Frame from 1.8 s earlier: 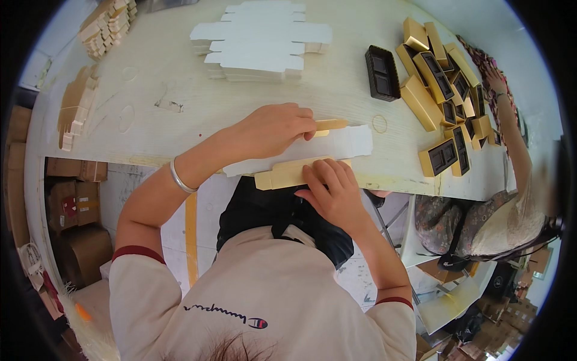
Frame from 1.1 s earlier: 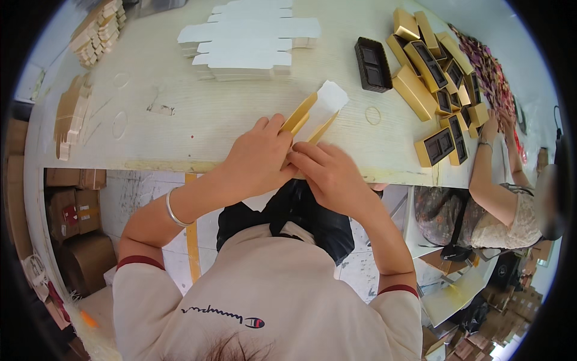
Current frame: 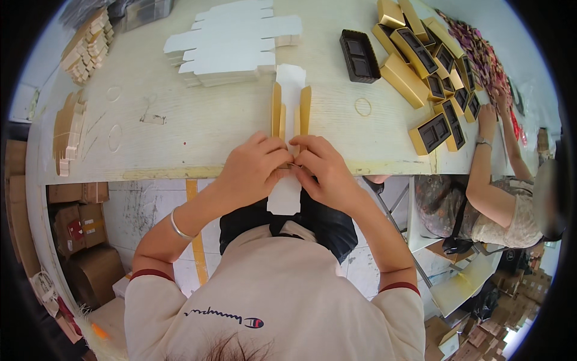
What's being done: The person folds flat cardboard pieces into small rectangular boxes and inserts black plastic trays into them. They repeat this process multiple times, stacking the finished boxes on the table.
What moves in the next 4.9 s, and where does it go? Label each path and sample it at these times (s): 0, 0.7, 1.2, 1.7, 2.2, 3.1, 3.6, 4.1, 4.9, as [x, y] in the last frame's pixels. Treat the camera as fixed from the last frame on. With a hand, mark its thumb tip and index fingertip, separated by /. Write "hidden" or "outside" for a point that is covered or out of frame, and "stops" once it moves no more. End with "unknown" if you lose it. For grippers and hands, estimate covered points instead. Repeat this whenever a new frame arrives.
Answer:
gold cardboard box: [289, 129] [292, 124] [293, 125] [289, 142] [292, 141] [288, 129] [290, 122] [288, 123] [309, 129]
left hand: [285, 171]/[289, 161] [284, 164]/[287, 145] [283, 168]/[280, 162] [271, 161]/[269, 154] [267, 191]/[277, 175] [287, 168]/[283, 163] [284, 152]/[286, 136] [281, 166]/[282, 157] [280, 148]/[299, 106]
right hand: [299, 172]/[296, 164] [299, 163]/[303, 150] [297, 173]/[296, 164] [291, 178]/[288, 165] [316, 182]/[306, 167] [307, 184]/[296, 160] [299, 159]/[301, 146] [297, 165]/[297, 161] [365, 77]/[378, 74]

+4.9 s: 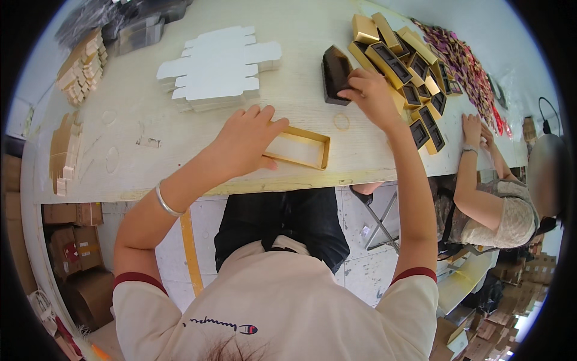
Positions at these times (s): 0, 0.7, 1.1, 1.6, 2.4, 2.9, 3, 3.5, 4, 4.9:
gold cardboard box: [293, 147] [294, 171] [280, 171] [269, 169] [271, 167] [271, 168] [273, 169] hidden hidden hidden
black plastic tray: [337, 74] [294, 158] [283, 159] [272, 160] [274, 161] [272, 160] [275, 162] hidden hidden hidden
gold cardboard box: hidden hidden hidden hidden hidden hidden hidden [218, 61] [227, 58] [283, 132]
left hand: [268, 166]/[282, 126] [273, 181]/[280, 136] [263, 181]/[284, 129] [255, 183]/[284, 136] [266, 180]/[277, 139] [268, 185]/[273, 141] [271, 184]/[273, 142] [220, 104]/[220, 78] [211, 100]/[212, 84] [251, 176]/[256, 170]
right hand: [342, 93]/[354, 90] [327, 160]/[333, 148] [305, 187]/[300, 161] [301, 181]/[286, 158] [293, 190]/[282, 169] [283, 191]/[278, 166] [284, 188]/[279, 166] [407, 82]/[415, 56] [325, 154]/[327, 138] [319, 178]/[340, 157]

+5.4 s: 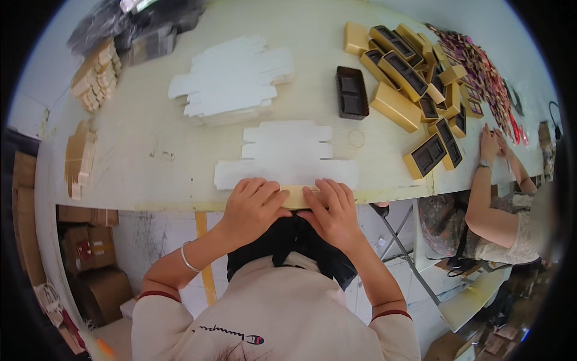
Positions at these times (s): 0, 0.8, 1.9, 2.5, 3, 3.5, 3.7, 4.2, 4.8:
gold cardboard box: [287, 164] [280, 196] [286, 185] [289, 178] [287, 173] [286, 169] [291, 171] [288, 164] [297, 167]
left hand: [282, 207]/[283, 194] [268, 208]/[258, 194] [274, 179]/[282, 173] [266, 229]/[285, 190] [285, 214]/[283, 204] [289, 208]/[284, 206] [285, 210]/[287, 203] [285, 196]/[289, 178] [269, 204]/[269, 199]
right hand: [308, 207]/[306, 191] [313, 228]/[295, 206] [288, 197]/[290, 194] [296, 223]/[300, 210] [293, 209]/[296, 202] [314, 224]/[293, 202] [302, 216]/[295, 206] [294, 206]/[291, 188] [288, 213]/[292, 200]

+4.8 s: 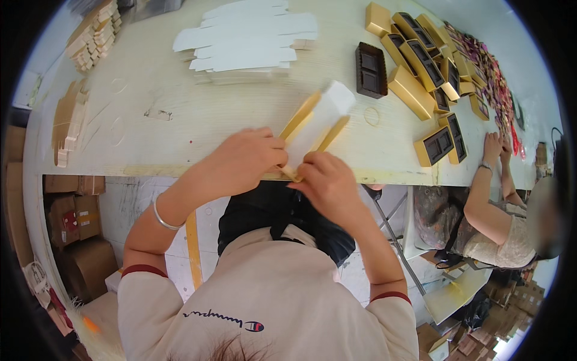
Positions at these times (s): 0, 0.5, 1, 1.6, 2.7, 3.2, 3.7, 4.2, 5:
gold cardboard box: [309, 135] [305, 132] [298, 125] [293, 123] [299, 120] [284, 127] [294, 130] [318, 125] [319, 124]
black plastic tray: [371, 69] [371, 69] [371, 69] [371, 69] [371, 69] [365, 67] [370, 46] [376, 129] [357, 140]
left hand: [275, 171]/[276, 166] [275, 156]/[279, 147] [286, 175]/[283, 158] [293, 160]/[296, 147] [292, 151]/[290, 143] [307, 176]/[305, 152] [273, 156]/[306, 103] [309, 170]/[298, 97] [293, 154]/[310, 96]
right hand: [294, 183]/[301, 170] [317, 175]/[329, 159] [314, 175]/[311, 155] [299, 160]/[302, 151] [302, 160]/[300, 151] [361, 97]/[364, 83] [377, 79]/[384, 78] [418, 134]/[407, 139] [401, 130]/[387, 137]

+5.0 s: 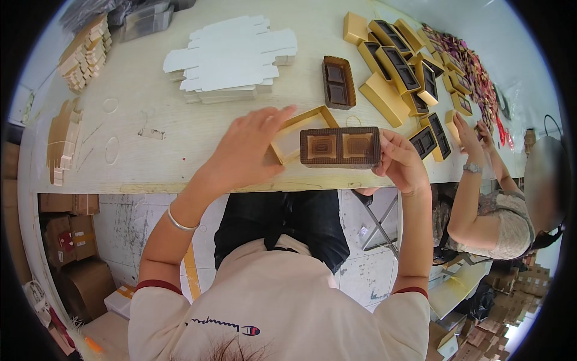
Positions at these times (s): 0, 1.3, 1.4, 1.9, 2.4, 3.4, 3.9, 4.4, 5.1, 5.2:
gold cardboard box: [303, 135] [284, 156] [283, 156] [287, 154] [294, 149] hidden hidden hidden hidden hidden
black plastic tray: [340, 147] [289, 148] [288, 151] [292, 147] [293, 141] hidden hidden hidden hidden hidden
gold cardboard box: hidden hidden hidden [231, 55] [231, 55] [278, 144] [281, 150] [268, 178] [287, 163] [283, 162]
left hand: [281, 165]/[293, 109] [289, 173]/[292, 121] [293, 176]/[301, 126] [286, 167]/[302, 128] [280, 152]/[278, 96] [270, 182]/[271, 168] [273, 170]/[265, 164] [250, 155]/[255, 135] [283, 143]/[291, 137] [282, 148]/[290, 139]
right hand: [381, 134]/[369, 142] [315, 168]/[311, 136] [314, 164]/[306, 139] [302, 176]/[303, 139] [316, 166]/[311, 136] [295, 183]/[297, 167] [294, 176]/[295, 173] [310, 213]/[298, 190] [286, 193]/[285, 181] [286, 187]/[286, 178]

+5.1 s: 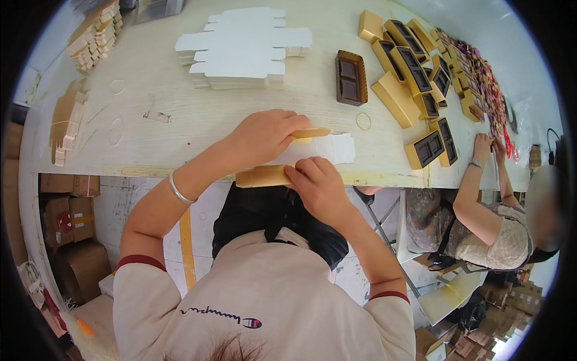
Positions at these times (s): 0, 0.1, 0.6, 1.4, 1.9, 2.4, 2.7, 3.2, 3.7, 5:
gold cardboard box: [293, 155] [290, 154] [287, 145] [296, 139] [297, 137] [291, 135] [292, 133] [298, 132] [298, 128] [280, 142]
left hand: [291, 134]/[300, 129] [290, 139]/[299, 131] [272, 176]/[272, 150] [287, 176]/[293, 157] [296, 178]/[298, 161] [290, 173]/[290, 165] [282, 170]/[287, 155] [287, 165]/[281, 146] [291, 160]/[290, 146] [262, 165]/[266, 155]
right hand: [290, 185]/[290, 173] [291, 179]/[291, 170] [280, 184]/[277, 175] [297, 175]/[297, 170] [309, 182]/[298, 171] [307, 198]/[297, 172] [299, 177]/[302, 169] [301, 167]/[302, 154] [303, 168]/[303, 149] [310, 179]/[297, 163]

